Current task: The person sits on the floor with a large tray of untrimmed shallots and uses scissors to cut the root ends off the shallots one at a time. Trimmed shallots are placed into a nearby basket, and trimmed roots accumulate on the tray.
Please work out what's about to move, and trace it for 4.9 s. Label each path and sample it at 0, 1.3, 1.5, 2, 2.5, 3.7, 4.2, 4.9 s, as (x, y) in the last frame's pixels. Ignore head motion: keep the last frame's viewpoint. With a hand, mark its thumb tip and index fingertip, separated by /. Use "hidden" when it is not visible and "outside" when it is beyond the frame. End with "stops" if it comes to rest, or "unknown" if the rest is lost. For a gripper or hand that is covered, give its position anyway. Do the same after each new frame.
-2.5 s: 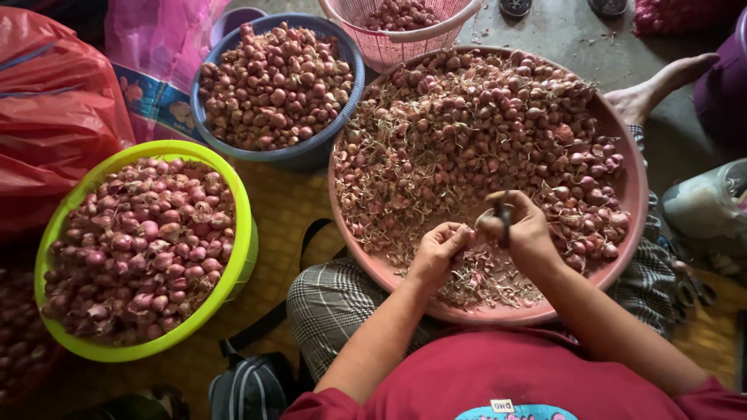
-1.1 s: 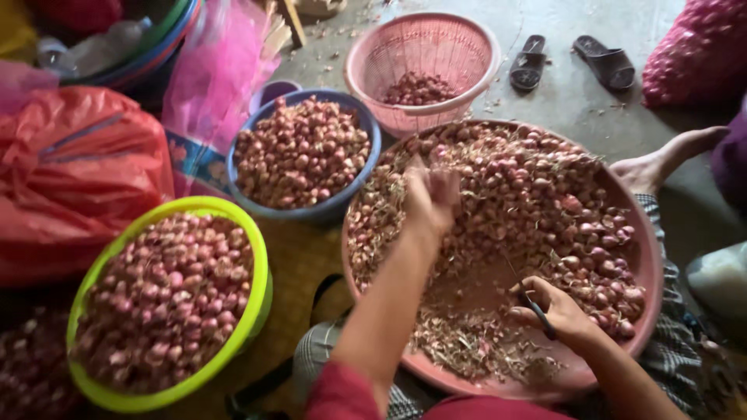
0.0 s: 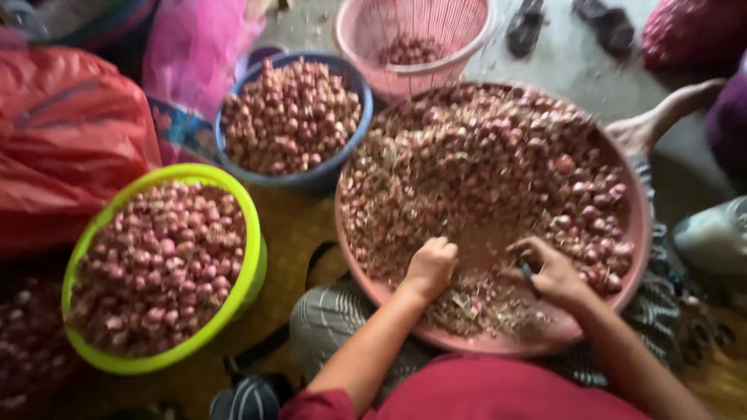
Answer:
black-handled scissors: (523, 267) (460, 235) (461, 244) (452, 213) (503, 229) (496, 282) (502, 288) (512, 269)
handful of shallots: hidden (452, 256) (446, 257) (433, 254) (451, 252) (461, 258) (462, 262) (464, 265)
left hand: (455, 259)/(452, 256) (452, 248)/(454, 245) (454, 253)/(453, 249) (430, 244)/(432, 242) (450, 248)/(451, 234) (464, 261)/(460, 252) (463, 263)/(458, 258) (471, 268)/(469, 258)
right hand: (504, 272)/(508, 250) (471, 249)/(466, 229) (469, 257)/(463, 235) (465, 221)/(458, 201) (485, 241)/(486, 217) (485, 297)/(495, 272) (483, 293)/(493, 279) (492, 273)/(499, 259)

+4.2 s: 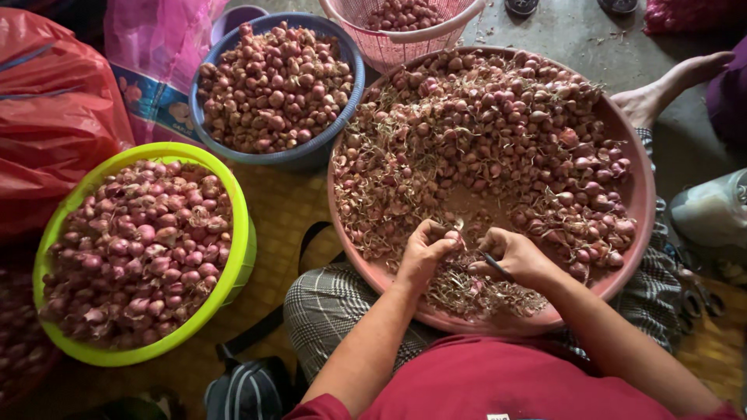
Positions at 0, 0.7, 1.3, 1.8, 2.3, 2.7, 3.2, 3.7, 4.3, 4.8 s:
black-handled scissors: (491, 262) (501, 243) (497, 229) (482, 253) (479, 230) (469, 237) (481, 226) (483, 252) (461, 233) (455, 233)
handful of shallots: (452, 238) (454, 241) (456, 244) (454, 236) (452, 242) (450, 241) (456, 241) (454, 241) (435, 248) (435, 253)
left hand: (452, 239)/(447, 233) (461, 243)/(459, 234) (464, 245)/(465, 237) (455, 233)/(454, 231) (455, 236)/(451, 234) (450, 233)/(449, 230) (457, 237)/(457, 235) (457, 241)/(455, 237) (440, 229)/(440, 233) (432, 229)/(440, 232)
right hand: (473, 268)/(482, 254) (482, 248)/(488, 234) (475, 240)/(482, 216) (472, 272)/(483, 249) (470, 252)/(477, 223) (466, 241)/(465, 223) (472, 233)/(477, 215) (475, 278)/(491, 249) (476, 241)/(471, 222) (466, 239)/(464, 220)

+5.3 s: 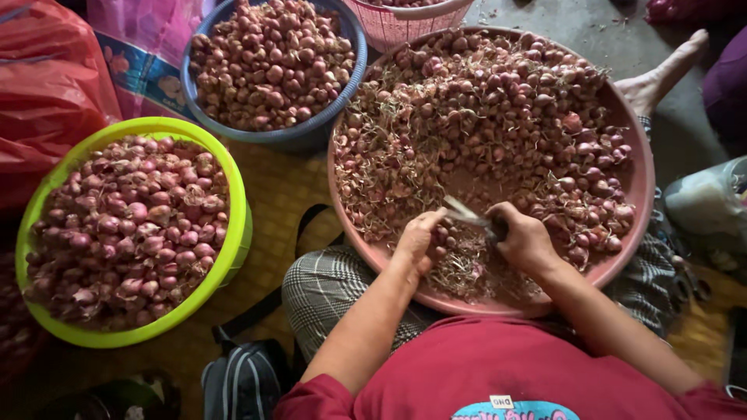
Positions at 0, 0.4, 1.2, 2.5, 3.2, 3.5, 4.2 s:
black-handled scissors: (480, 222) (487, 220) (485, 236) (493, 197) (481, 211) (487, 214) (519, 182)
handful of shallots: (439, 238) (455, 233) (450, 227) (443, 229) (452, 225) (448, 224) (439, 232)
left hand: (442, 208)/(444, 218) (459, 220)/(463, 220) (461, 222)/(461, 221) (438, 213)/(438, 212) (448, 215)/(453, 212) (447, 215)/(448, 212) (440, 216)/(445, 212)
right hand: (488, 228)/(491, 208) (469, 229)/(478, 201) (479, 262)/(497, 241) (484, 219)/(497, 196) (461, 218)/(474, 189) (469, 223)/(487, 192) (505, 203)/(522, 183)

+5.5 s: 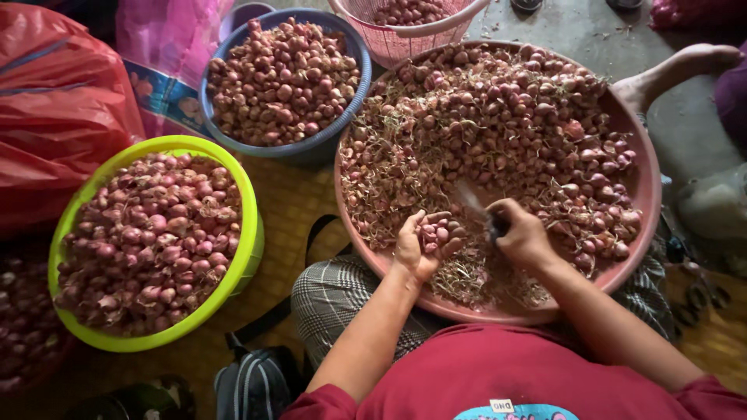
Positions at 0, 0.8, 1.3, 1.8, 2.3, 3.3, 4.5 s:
black-handled scissors: (483, 213) (513, 219) (476, 225) (466, 228) (516, 207) (505, 226) (498, 221)
handful of shallots: (434, 236) (433, 218) (422, 227) (427, 228) (448, 221) hidden hidden
left hand: (420, 214)/(445, 217) (420, 196)/(433, 201) (412, 202)/(417, 214) (420, 207)/(425, 213) (436, 192)/(447, 200) (459, 213)/(455, 212) (449, 216)/(443, 214)
right hand: (490, 232)/(488, 209) (497, 227)/(505, 205) (484, 239)/(487, 219) (474, 244)/(475, 222) (498, 217)/(506, 193) (494, 247)/(507, 226) (486, 249)/(505, 221)

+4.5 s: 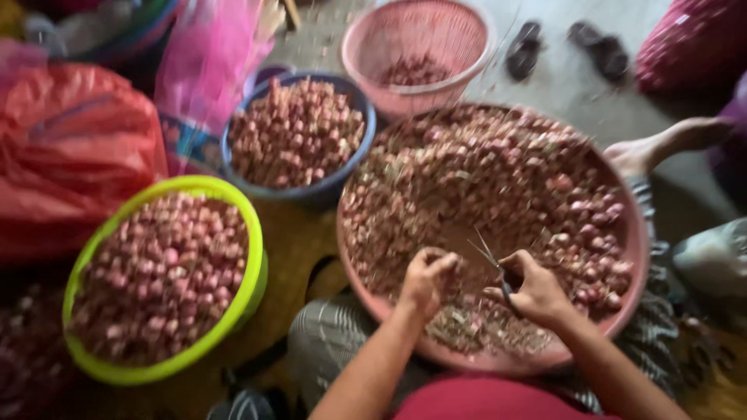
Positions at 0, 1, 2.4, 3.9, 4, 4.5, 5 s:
black-handled scissors: (496, 266) (503, 288) (488, 299) (509, 285) (505, 288) (524, 237) (509, 283)
handful of shallots: (451, 265) hidden (460, 279) (461, 273) (465, 277) (441, 280) (472, 285)
left hand: (449, 259)/(443, 257) (441, 272)/(441, 268) (463, 275)/(463, 273) (463, 273)/(463, 269) (464, 275)/(468, 273) (433, 259)/(440, 265) (469, 282)/(472, 276)
right hand: (485, 294)/(504, 266) (485, 295)/(500, 277) (476, 313)/(490, 296) (491, 294)/(500, 269) (484, 292)/(496, 261) (520, 253)/(529, 231) (489, 291)/(494, 266)

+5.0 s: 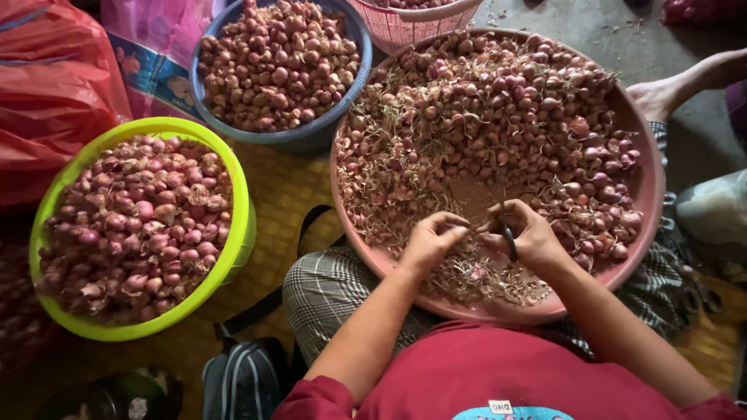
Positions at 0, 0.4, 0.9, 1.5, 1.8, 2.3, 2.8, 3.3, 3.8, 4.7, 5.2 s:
black-handled scissors: (505, 231) (496, 223) (490, 228) (482, 240) (488, 252) (549, 174) (577, 170) (541, 187) (531, 190) (502, 205) (491, 244)
handful of shallots: (466, 233) (464, 232) (458, 230) (448, 225) (448, 231) (444, 240) (444, 235) (450, 237) (450, 235) (466, 229) (459, 231)
left hand: (463, 230)/(466, 225) (469, 233)/(468, 226) (465, 231)/(463, 225) (449, 216)/(448, 213) (454, 225)/(453, 221) (446, 215)/(441, 224) (449, 218)/(454, 223) (454, 221)/(460, 219) (452, 218)/(457, 218) (465, 226)/(473, 221) (469, 235)/(463, 229)
right hand: (485, 239)/(490, 214) (477, 226)/(482, 208) (471, 225)/(475, 202) (475, 262)/(493, 240) (472, 259)/(483, 246) (559, 185)/(561, 160) (572, 187)/(584, 161) (554, 206)/(556, 181) (548, 203)/(545, 179) (480, 215)/(492, 189) (480, 261)/(493, 248)

